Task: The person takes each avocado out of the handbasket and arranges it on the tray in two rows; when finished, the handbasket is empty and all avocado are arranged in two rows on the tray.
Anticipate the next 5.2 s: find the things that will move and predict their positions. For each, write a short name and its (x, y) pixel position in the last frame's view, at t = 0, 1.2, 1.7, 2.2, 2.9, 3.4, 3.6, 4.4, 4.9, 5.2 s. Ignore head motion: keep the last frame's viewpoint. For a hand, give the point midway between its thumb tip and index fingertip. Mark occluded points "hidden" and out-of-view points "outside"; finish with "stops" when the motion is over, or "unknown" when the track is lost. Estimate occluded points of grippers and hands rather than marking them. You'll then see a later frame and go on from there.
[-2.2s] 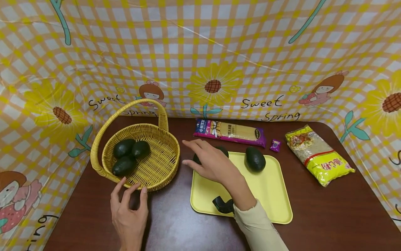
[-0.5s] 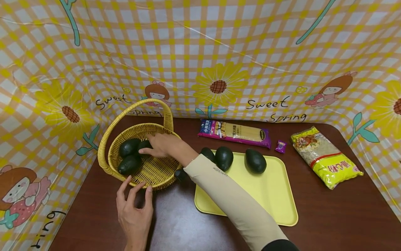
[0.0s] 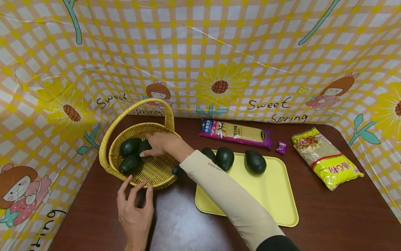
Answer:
dark green avocado: (145, 148) (152, 152) (155, 155) (161, 158) (166, 164) (176, 168) (180, 169) (196, 178) (202, 186) (206, 187)
right hand: (155, 144) (161, 150) (164, 154) (170, 157) (174, 164) (184, 169) (188, 170) (204, 177) (210, 185) (212, 186)

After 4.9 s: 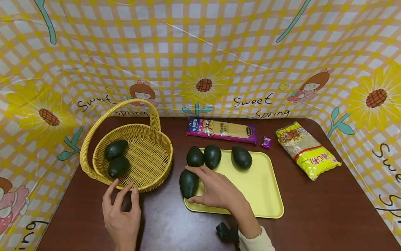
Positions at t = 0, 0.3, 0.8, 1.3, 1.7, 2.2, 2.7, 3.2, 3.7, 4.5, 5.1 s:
right hand: (198, 183) (200, 184) (202, 186) (203, 186) (203, 182) (192, 172) (166, 168) (150, 166) (141, 161) (129, 159) (124, 160)

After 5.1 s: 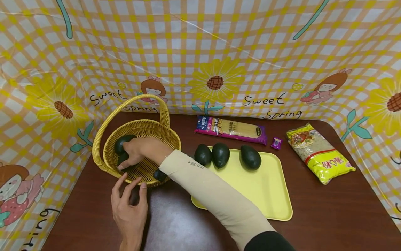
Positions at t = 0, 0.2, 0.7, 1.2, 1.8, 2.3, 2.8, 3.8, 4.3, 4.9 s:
dark green avocado: (125, 162) (125, 162) (125, 162) (133, 160) (143, 162) (151, 162) (156, 165) (186, 169) (205, 170) (217, 175)
right hand: (133, 155) (133, 156) (133, 162) (142, 159) (151, 161) (158, 162) (164, 164) (194, 170) (213, 172) (225, 176)

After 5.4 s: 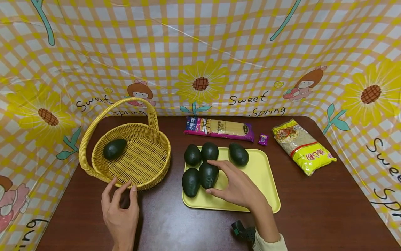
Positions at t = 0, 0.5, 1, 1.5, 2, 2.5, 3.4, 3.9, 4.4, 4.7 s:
dark green avocado: (209, 175) (211, 178) (210, 180) (214, 182) (218, 184) (221, 176) stops
right hand: (218, 175) (220, 177) (220, 181) (221, 181) (221, 180) (213, 175) (176, 156) (162, 152) (149, 149) (141, 148)

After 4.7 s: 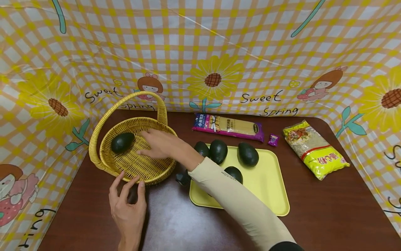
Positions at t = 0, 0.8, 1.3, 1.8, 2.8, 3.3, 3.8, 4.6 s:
dark green avocado: (123, 143) (123, 143) (121, 144) (121, 143) (128, 145) (132, 142) (140, 141) (150, 145)
right hand: (150, 143) (137, 144) (134, 143) (132, 141) (138, 145) (143, 142) (148, 142) (158, 146)

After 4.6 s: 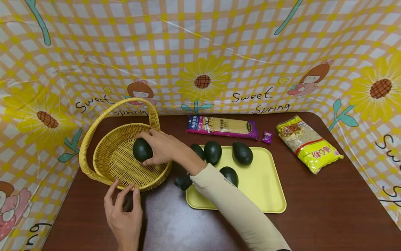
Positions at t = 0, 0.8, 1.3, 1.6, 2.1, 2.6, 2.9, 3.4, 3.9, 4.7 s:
dark green avocado: (142, 150) (160, 151) (175, 153) (185, 154) (199, 157) (218, 160) (228, 165) (242, 171) (248, 177) (247, 182)
right hand: (151, 150) (168, 151) (183, 154) (191, 154) (207, 157) (226, 160) (236, 164) (250, 170) (256, 177) (255, 182)

